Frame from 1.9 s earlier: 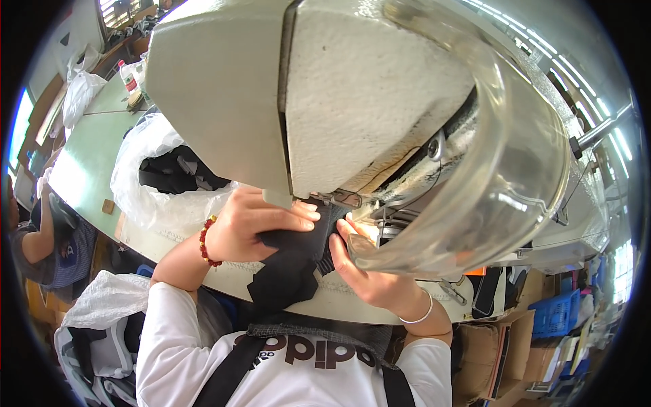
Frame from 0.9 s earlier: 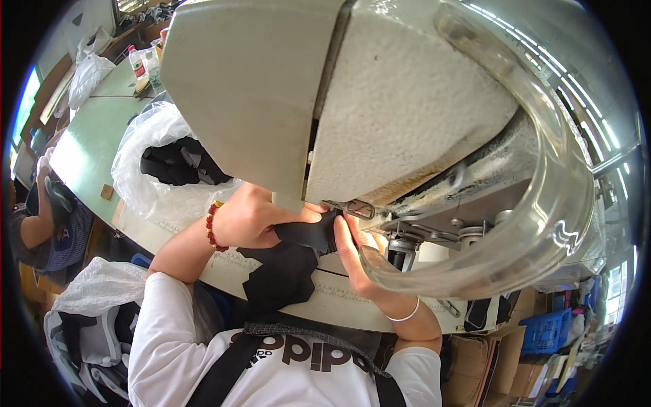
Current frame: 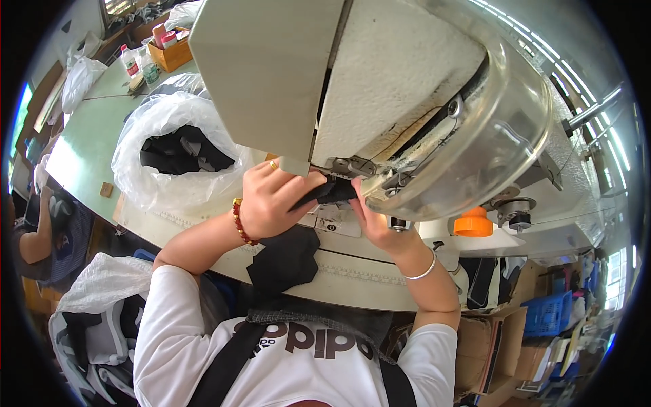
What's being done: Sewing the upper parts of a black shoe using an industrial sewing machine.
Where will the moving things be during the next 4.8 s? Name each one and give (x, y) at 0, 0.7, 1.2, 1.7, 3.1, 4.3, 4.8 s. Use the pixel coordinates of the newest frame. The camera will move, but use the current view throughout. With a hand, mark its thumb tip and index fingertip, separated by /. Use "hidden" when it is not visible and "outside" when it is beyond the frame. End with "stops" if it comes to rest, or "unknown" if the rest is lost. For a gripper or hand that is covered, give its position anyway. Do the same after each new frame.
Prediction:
black and grey shoe upper: (334, 191) (327, 199) (328, 202) (326, 202) (333, 203) (335, 196) (334, 196)
left hand: (309, 196)/(318, 179) (301, 187)/(312, 178) (298, 216)/(309, 209) (298, 201)/(304, 194) (309, 216)/(309, 212) (308, 205)/(321, 200) (311, 205)/(318, 201)
right hand: (356, 201)/(350, 182) (355, 214)/(345, 209) (354, 218)/(344, 205) (349, 223)/(348, 220) (352, 225)/(346, 212) (351, 218)/(342, 206) (348, 223)/(334, 208)

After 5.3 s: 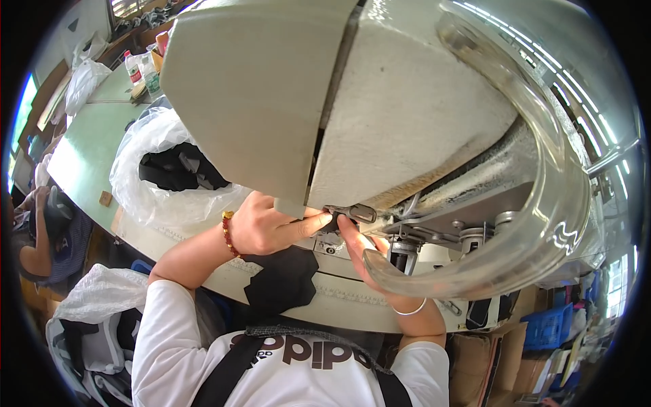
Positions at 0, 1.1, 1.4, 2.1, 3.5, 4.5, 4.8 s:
black and grey shoe upper: (334, 221) (331, 217) (334, 220) (332, 226) (334, 221) (407, 324) (476, 363)
left hand: (311, 223)/(323, 218) (303, 234)/(319, 227) (307, 225)/(320, 220) (303, 221)/(320, 219) (299, 217)/(315, 216) (288, 386)/(306, 390) (283, 393)/(306, 401)
right hand: (354, 230)/(344, 221) (348, 241)/(341, 236) (352, 230)/(343, 222) (370, 231)/(352, 220) (370, 237)/(364, 221) (459, 335)/(472, 323) (512, 377)/(521, 368)

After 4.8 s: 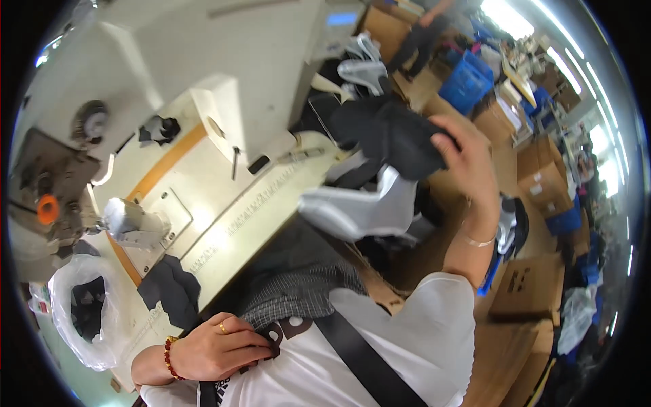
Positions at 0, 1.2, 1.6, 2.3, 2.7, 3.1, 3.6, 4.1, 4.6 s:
black and grey shoe upper: (378, 168) (392, 198) hidden hidden hidden hidden hidden hidden hidden
black and grey shoe upper: hidden hidden hidden hidden outside outside (177, 383) (221, 248) (226, 236)
left hand: (251, 364)/(268, 354) (268, 365)/(255, 348) (286, 359)/(273, 351) (215, 342)/(193, 329) outside outside (148, 332)/(153, 344) (159, 247)/(152, 239) (197, 268)/(195, 236)
right hand: (432, 140)/(429, 124) (288, 253)/(276, 245) (259, 283)/(245, 281) (195, 276)/(179, 276) (201, 280)/(186, 287) (207, 288)/(195, 297) (177, 306)/(154, 311) (237, 157)/(225, 163) (202, 152)/(202, 155)

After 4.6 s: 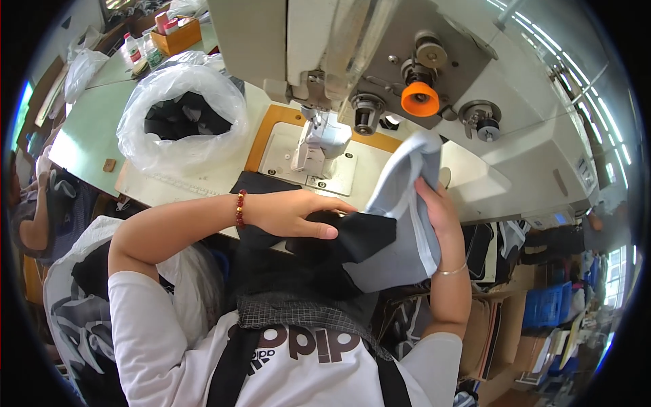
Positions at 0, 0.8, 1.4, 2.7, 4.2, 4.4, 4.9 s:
black and grey shoe upper: (364, 239) (356, 231) (352, 198) (334, 191) (343, 198) (338, 197) (325, 197)
flat black fabric panel: (260, 198) (260, 198) (260, 198) (260, 198) (269, 210) (269, 213) (245, 137)
left hand: (332, 235)/(349, 213) (352, 209)/(353, 204) (331, 167)/(331, 164) (270, 170)/(274, 172) (266, 175)/(274, 164) (266, 181)/(270, 169) (238, 114)/(253, 102)
right hand: (416, 177)/(406, 172) (385, 184)/(392, 171) (372, 178)/(379, 154) (354, 150)/(329, 134) (363, 148)/(336, 139) (358, 149)/(334, 137) (350, 156)/(329, 134)

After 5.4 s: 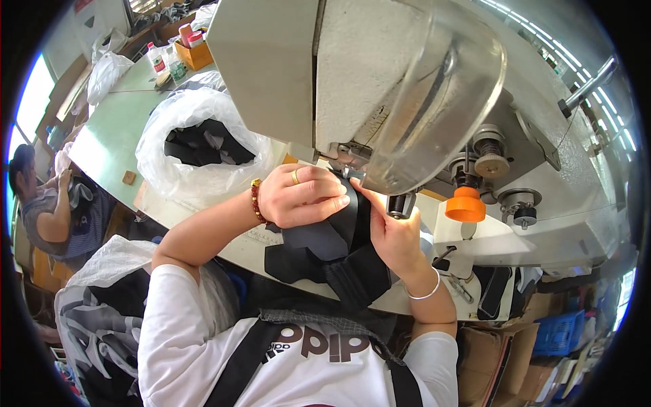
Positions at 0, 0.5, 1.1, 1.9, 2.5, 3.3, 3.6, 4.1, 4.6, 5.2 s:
flat black fabric panel: (320, 229) (324, 219) (329, 205) (326, 205) (329, 205) (323, 204) (320, 211) (320, 220) (309, 209) (308, 204)
right hand: (379, 204)/(358, 183) (374, 212)/(362, 200) (362, 237)/(369, 214) (361, 239)/(362, 231) (358, 239)/(358, 228) (366, 235)/(368, 223) (369, 232)/(365, 213) (372, 231)/(366, 201) (368, 217)/(362, 189) (369, 219)/(363, 196)

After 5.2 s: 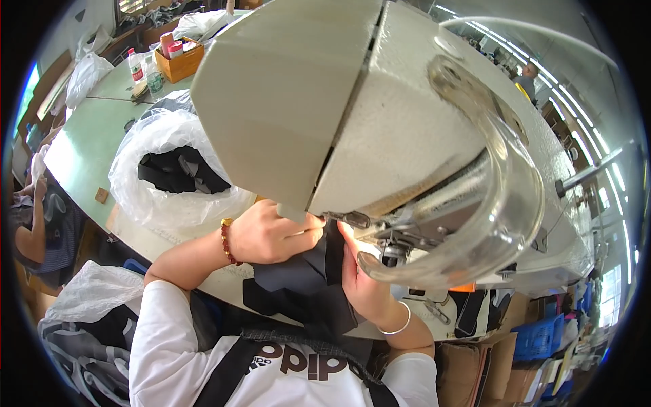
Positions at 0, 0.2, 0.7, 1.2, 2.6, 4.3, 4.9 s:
black and grey shoe upper: (329, 300) (330, 297) (314, 290) (326, 277) (346, 288) (344, 306) (350, 310)
flat black fabric panel: (300, 267) (296, 266) (287, 254) (293, 253) (277, 277) (271, 289) (284, 310)
left hand: (301, 238)/(310, 234) (294, 232)/(298, 228) (271, 262)/(254, 249) (267, 279)/(285, 260) (291, 242)/(300, 257) (301, 271)/(321, 262) (290, 289)/(310, 273)
right hand: (348, 253)/(342, 232) (337, 259)/(348, 243) (332, 262)/(337, 252) (349, 252)/(343, 237) (363, 247)/(352, 243) (347, 265)/(343, 254) (361, 258)/(350, 256)

